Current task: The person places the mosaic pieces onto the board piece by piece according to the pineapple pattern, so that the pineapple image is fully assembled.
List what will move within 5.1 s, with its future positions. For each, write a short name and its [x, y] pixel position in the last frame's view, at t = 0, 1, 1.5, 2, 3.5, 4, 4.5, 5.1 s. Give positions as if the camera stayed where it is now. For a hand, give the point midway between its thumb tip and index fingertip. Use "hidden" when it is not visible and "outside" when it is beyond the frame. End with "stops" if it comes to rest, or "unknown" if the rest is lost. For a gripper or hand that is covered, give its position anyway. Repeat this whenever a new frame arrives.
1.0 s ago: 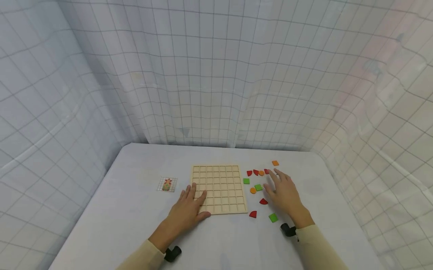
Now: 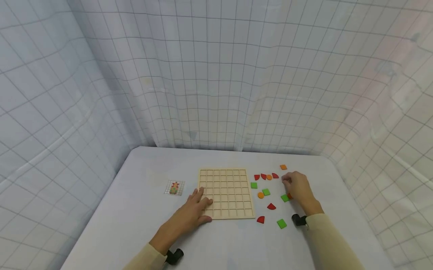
small red triangle tile: hidden [275, 175] [251, 178] [227, 180] stops
right hand: [275, 181] [268, 177] [244, 177] [221, 177] [227, 181] [248, 172] [270, 165] [273, 170]

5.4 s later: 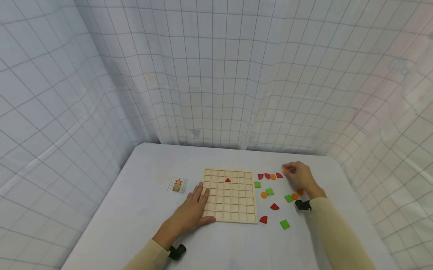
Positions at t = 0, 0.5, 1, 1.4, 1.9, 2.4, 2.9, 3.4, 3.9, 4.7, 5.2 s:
orange square tile: [287, 170] [284, 171] [271, 170] [257, 172] [239, 178] [229, 183] stops
right hand: [277, 170] [274, 170] [261, 169] [247, 172] [231, 178] [221, 180] [221, 181] [221, 186] [223, 187] [243, 179] [256, 175]

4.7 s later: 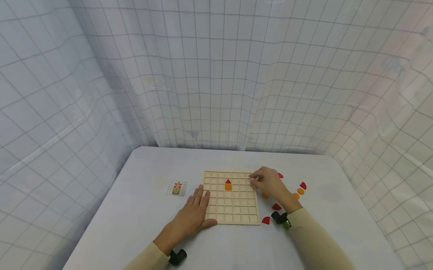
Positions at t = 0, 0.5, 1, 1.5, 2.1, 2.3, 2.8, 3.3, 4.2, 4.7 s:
red quarter-circle tile: [268, 176] [268, 176] [268, 176] [268, 175] [267, 172] [265, 170] [256, 172] [241, 178] [237, 182] [236, 187]
right hand: [243, 180] [256, 176] [261, 176] [260, 177] [259, 174] [258, 172] [248, 174] [237, 178] [229, 184] [229, 189]

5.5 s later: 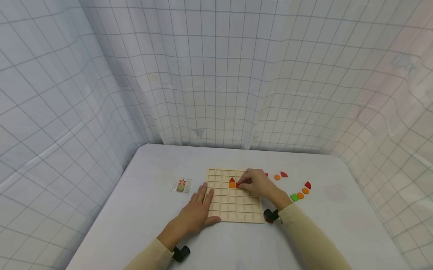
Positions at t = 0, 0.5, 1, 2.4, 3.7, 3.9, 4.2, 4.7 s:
red quarter-circle tile: [283, 175] [283, 175] [283, 175] [283, 171] [241, 177] [233, 180] [226, 184] [224, 185]
right hand: [232, 185] [247, 177] [270, 172] [273, 173] [232, 178] [226, 182] [218, 185] [218, 187]

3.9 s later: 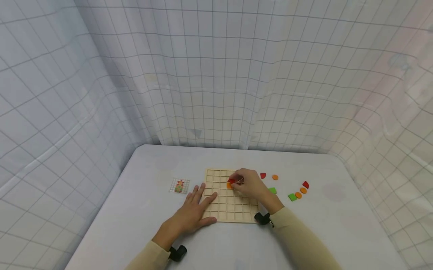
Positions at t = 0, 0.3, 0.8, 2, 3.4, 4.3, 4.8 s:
red quarter-circle tile: [231, 181] [225, 184] stops
right hand: [224, 182] [217, 186] [216, 188] [220, 182] [265, 175] stops

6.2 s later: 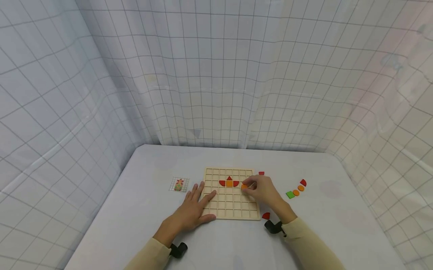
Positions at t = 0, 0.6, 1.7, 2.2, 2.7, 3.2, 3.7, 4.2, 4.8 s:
orange round tile: [244, 187] [233, 190] [228, 190] stops
right hand: [236, 188] [225, 190] [221, 191] [222, 190] [230, 186] [240, 184] [252, 183] [256, 181] [254, 176]

